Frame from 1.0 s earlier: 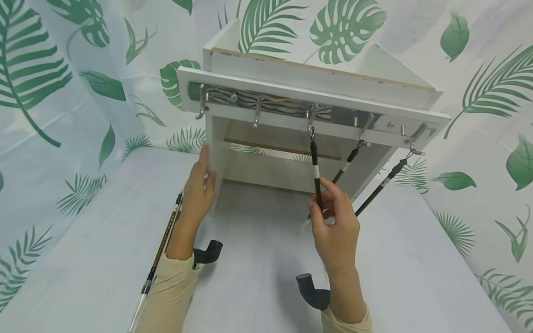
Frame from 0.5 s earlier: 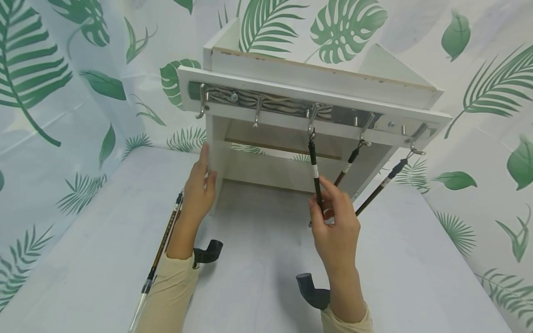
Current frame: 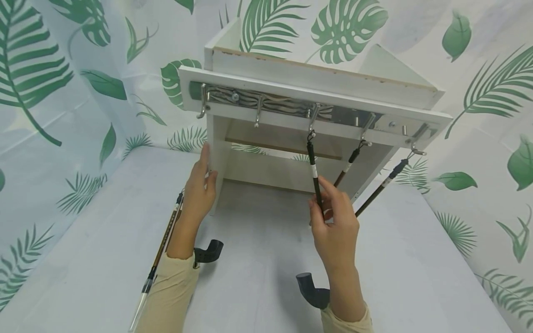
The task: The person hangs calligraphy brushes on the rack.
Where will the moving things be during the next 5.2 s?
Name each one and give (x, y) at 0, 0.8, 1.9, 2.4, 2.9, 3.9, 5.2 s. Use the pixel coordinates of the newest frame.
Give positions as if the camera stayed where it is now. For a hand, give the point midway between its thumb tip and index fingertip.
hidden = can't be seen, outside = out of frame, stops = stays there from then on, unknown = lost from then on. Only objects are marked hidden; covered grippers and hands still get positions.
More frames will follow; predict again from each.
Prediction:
black-handled calligraphy brush: (316, 184) (312, 187) (303, 192) (291, 186) stops
left hand: (221, 158) (221, 158) (222, 159) (221, 159) (221, 159) (185, 174) (174, 229)
right hand: (325, 190) (320, 189) (312, 189) (372, 183) (395, 184) (371, 183) (372, 183)

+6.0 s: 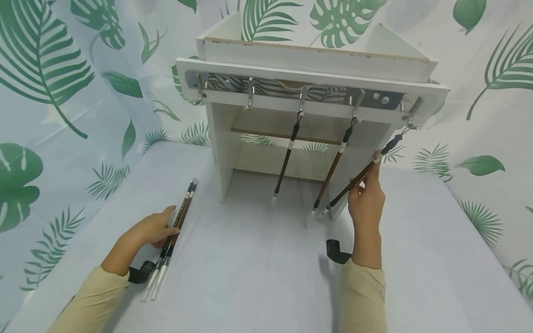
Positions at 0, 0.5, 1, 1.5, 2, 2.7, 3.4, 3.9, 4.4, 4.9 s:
light brown calligraphy brush: (169, 240) (168, 242) (173, 240) (166, 216) (176, 199) (208, 189) stops
left hand: (186, 219) (183, 225) (184, 228) (178, 210) (185, 193) (218, 190) (226, 190) stops

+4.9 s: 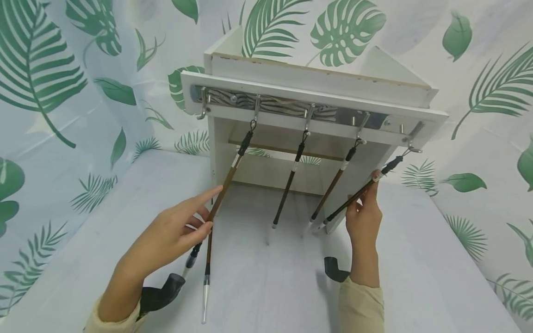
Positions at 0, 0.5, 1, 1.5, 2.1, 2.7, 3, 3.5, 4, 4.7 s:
light brown calligraphy brush: (216, 205) (215, 206) (220, 207) (229, 204) (238, 199) (238, 197) (239, 196) (238, 182) stops
left hand: (226, 208) (228, 207) (232, 208) (241, 204) (247, 206) (248, 209) (248, 213) (243, 209) (230, 233) (220, 246)

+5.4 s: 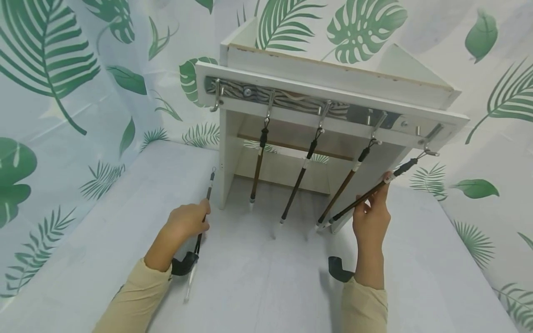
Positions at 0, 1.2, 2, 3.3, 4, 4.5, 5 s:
dark reddish-brown calligraphy brush: (201, 230) (198, 189) (206, 176) (209, 171) stops
left hand: (217, 219) (208, 182) (215, 175) (219, 176) stops

